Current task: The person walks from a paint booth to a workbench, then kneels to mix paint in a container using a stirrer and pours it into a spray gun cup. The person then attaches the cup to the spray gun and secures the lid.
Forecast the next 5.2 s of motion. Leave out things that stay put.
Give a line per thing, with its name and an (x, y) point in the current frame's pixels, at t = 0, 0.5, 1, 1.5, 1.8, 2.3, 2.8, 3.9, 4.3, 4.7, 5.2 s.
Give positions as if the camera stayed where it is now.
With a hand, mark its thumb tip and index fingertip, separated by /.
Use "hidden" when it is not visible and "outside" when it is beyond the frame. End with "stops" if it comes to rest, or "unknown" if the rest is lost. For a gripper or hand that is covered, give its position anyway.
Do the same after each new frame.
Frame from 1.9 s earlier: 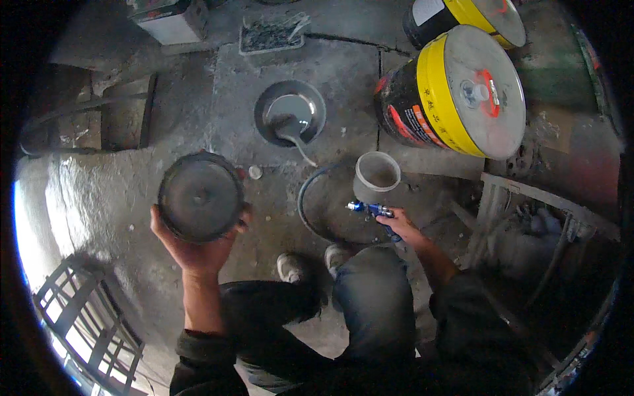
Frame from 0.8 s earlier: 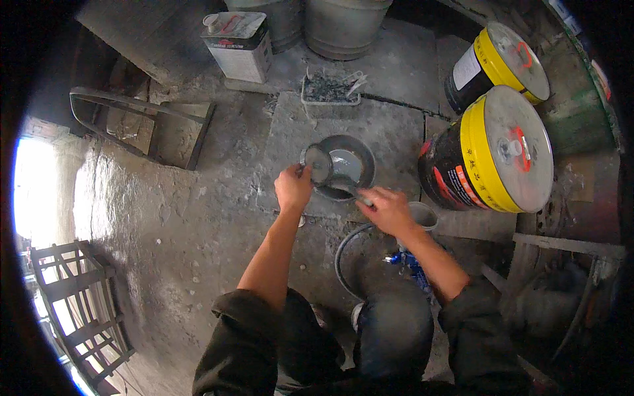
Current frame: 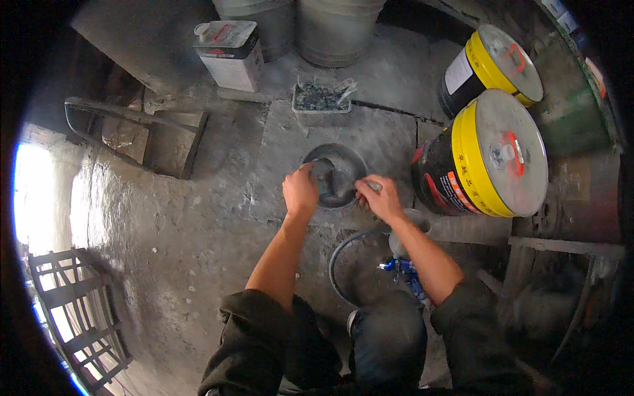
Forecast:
gray paintbrush: (347, 184) (352, 182) (353, 186) (349, 189) (344, 194) (354, 185) (347, 183) (358, 187) (360, 181) (351, 190) (344, 196)
left hand: (312, 180)/(313, 167) (315, 187)/(311, 161) (312, 185)/(307, 160) (314, 181)/(310, 167) (311, 181)/(309, 168) (310, 182)/(307, 166) (316, 184)/(314, 160) (320, 185)/(321, 156) (317, 185)/(316, 166) (312, 190)/(313, 167) (311, 188)/(310, 165)
right hand: (356, 183)/(357, 184) (357, 176)/(357, 180) (355, 182)/(356, 186) (354, 183)/(355, 188) (349, 195)/(352, 192) (354, 186)/(359, 184) (353, 190)/(358, 183) (360, 184)/(362, 183) (365, 183)/(366, 185) (367, 181)/(365, 187) (350, 201)/(350, 191)

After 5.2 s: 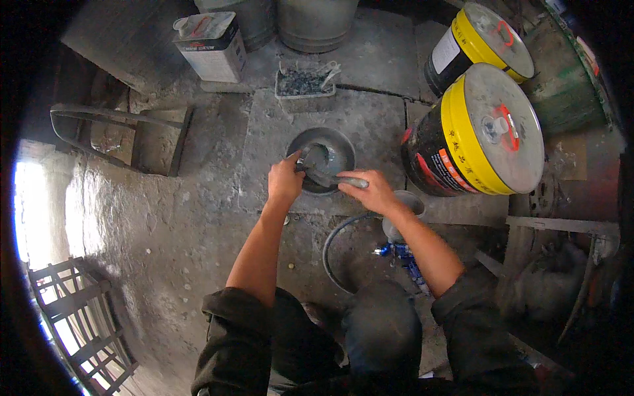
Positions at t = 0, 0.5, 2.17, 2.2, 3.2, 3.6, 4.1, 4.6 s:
round gray cup lid: (313, 160) (316, 159) (245, 142) (242, 148) (254, 190) stops
blue spray gun with cup: (398, 247) (398, 247) hidden hidden (400, 241) (425, 232) (263, 135) (240, 190)
gray paintbrush: (334, 179) (344, 158) (329, 166) (330, 168) (327, 190) (327, 190) hidden hidden
left hand: (301, 174)/(299, 151) (301, 174)/(298, 153) (248, 161)/(232, 153) (240, 167)/(224, 161) (184, 189)/(214, 171) (205, 175)/(232, 160) (314, 186)/(297, 167) (240, 208)/(239, 197)
right hand: (342, 185)/(341, 174) (347, 164)/(348, 158) (341, 186)/(334, 174) (342, 187)/(334, 174) (404, 255)/(411, 249) (434, 249)/(439, 243) (303, 183)/(300, 159) (343, 213)/(330, 191)

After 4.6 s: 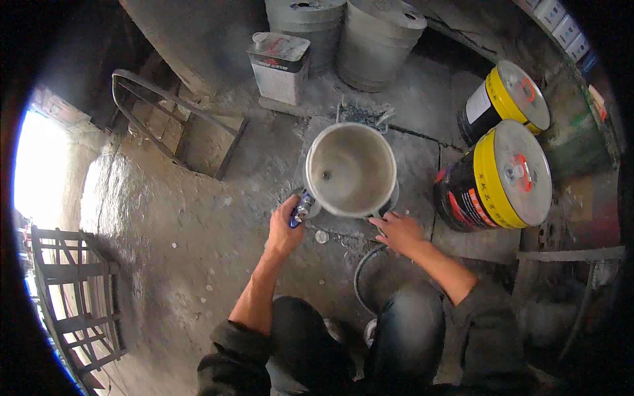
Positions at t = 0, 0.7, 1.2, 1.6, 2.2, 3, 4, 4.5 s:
blue spray gun with cup: (315, 199) (221, 134) (228, 125) (227, 126) (223, 215) (287, 212) (307, 215) (291, 218)
gray paintbrush: hidden (381, 201) (381, 201) (383, 200) (387, 191) (375, 190) (375, 168) (381, 187)
left hand: (296, 219)/(298, 208) (207, 171)/(201, 158) (205, 161)/(203, 147) (201, 162)/(200, 148) (231, 227)/(228, 241) (286, 233)/(274, 239) (302, 234)/(287, 239) (286, 237)/(273, 241)
right hand: (381, 238)/(372, 217) (388, 212)/(387, 202) (388, 211)/(388, 201) (390, 209)/(390, 200) (393, 193)/(393, 189) (389, 179)/(386, 186) (407, 169)/(396, 170) (403, 187)/(398, 185)

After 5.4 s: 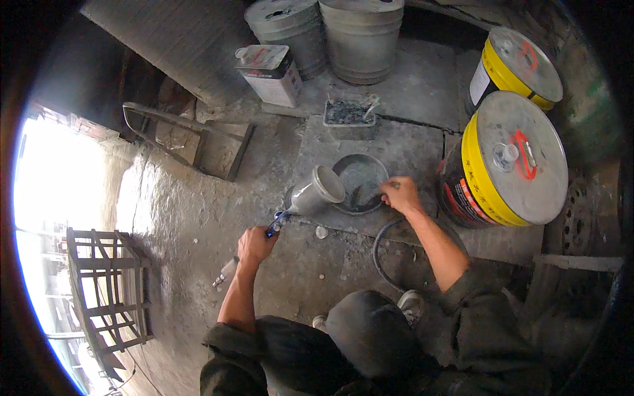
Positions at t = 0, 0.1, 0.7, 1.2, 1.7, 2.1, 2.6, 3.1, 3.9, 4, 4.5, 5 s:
blue spray gun with cup: (283, 215) (284, 215) (292, 221) (280, 216) (280, 214) (283, 216) (284, 218) (287, 213) (282, 204) (279, 205) (270, 193) (274, 172)
gray paintbrush: (374, 191) (374, 183) (368, 199) (373, 189) (372, 183) (353, 190) (345, 188) (335, 194) (337, 192) (340, 192) (381, 171) (384, 183)
left hand: (277, 235)/(270, 235) (277, 235)/(269, 236) (280, 239)/(274, 238) (272, 236)/(264, 238) (273, 235)/(264, 237) (274, 236)/(265, 237) (273, 237)/(268, 234) (276, 234)/(270, 232) (269, 229)/(265, 224) (266, 230)/(262, 225) (263, 223)/(255, 216) (260, 207)/(254, 193)
right hand: (385, 183)/(384, 185) (393, 178)/(391, 182) (391, 195)/(383, 188) (383, 198)/(377, 189) (387, 194)/(381, 185) (375, 199)/(369, 186) (356, 188)/(351, 183) (346, 194)/(345, 191) (340, 178)/(360, 188) (352, 176)/(368, 181) (396, 166)/(395, 166) (393, 182)/(397, 177)

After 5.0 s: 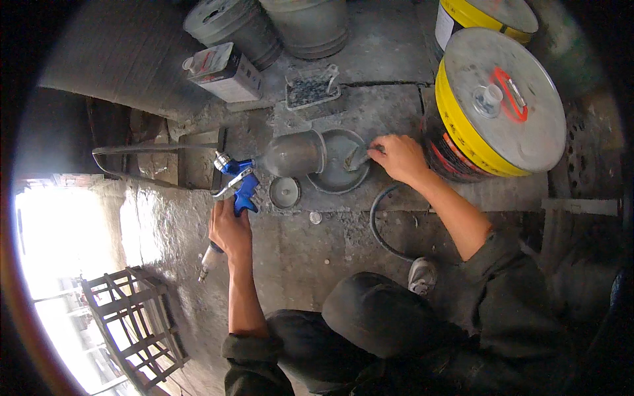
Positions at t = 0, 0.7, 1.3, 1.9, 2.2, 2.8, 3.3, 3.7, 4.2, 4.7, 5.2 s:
blue spray gun with cup: (248, 173) (232, 185) (185, 225) (181, 224) (184, 214) (190, 190) (295, 270) (316, 275) (335, 266) (340, 268) (333, 275)
gray paintbrush: (362, 155) (345, 164) (283, 132) (233, 116) (265, 129) (334, 163) (335, 161) (327, 147) stops
round metal bowl: (339, 161) (340, 159) (282, 130) (236, 116) (230, 120) (332, 158) (332, 156) (319, 148) stops
large black and yellow drum: (495, 107) (495, 107) (495, 107) (495, 107) (495, 107) (495, 107) (495, 107) (495, 107) (495, 107) (495, 107) (482, 120)
left hand: (242, 211)/(233, 199) (240, 205)/(244, 218) (204, 236)/(212, 247) (202, 235)/(211, 243) (203, 231)/(216, 236) (211, 213)/(223, 224) (299, 283)/(298, 287) (318, 288)/(318, 292) (335, 279)/(328, 284) (335, 284)/(330, 283) (329, 292)/(322, 293)
right hand: (371, 153)/(375, 146) (364, 159)/(367, 163) (301, 118)/(318, 119) (251, 104)/(245, 82) (256, 111)/(236, 94) (363, 149)/(367, 153) (364, 152)/(366, 156) (375, 167)/(375, 156) (540, 102)/(538, 86) (517, 76)/(516, 72) (506, 61)/(509, 77)

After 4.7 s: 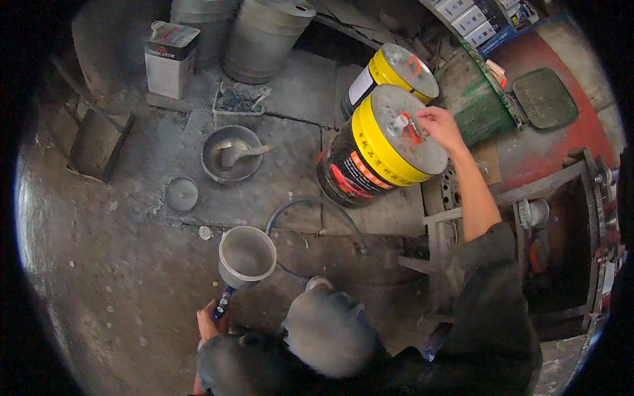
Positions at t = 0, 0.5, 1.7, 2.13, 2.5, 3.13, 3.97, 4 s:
blue spray gun with cup: (231, 290) (227, 294) (211, 314) (213, 317) (213, 317) (214, 314) (230, 308) (230, 306)
large black and yellow drum: (382, 146) (379, 146) (295, 218) (289, 223) (289, 223) (292, 221) (319, 209) (324, 202)
left hand: (228, 307)/(221, 308) (225, 313)/(216, 317) (218, 339)/(208, 337) (219, 341)/(211, 340) (219, 341)/(210, 338) (220, 338)/(211, 335) (231, 324)/(223, 325) (232, 322)/(224, 324)
right hand: (414, 119)/(413, 118) (409, 108)/(408, 118) (241, 257)/(246, 275) (238, 257)/(242, 275) (238, 257)/(241, 275) (237, 258)/(239, 275) (302, 204)/(306, 231) (313, 192)/(318, 219)

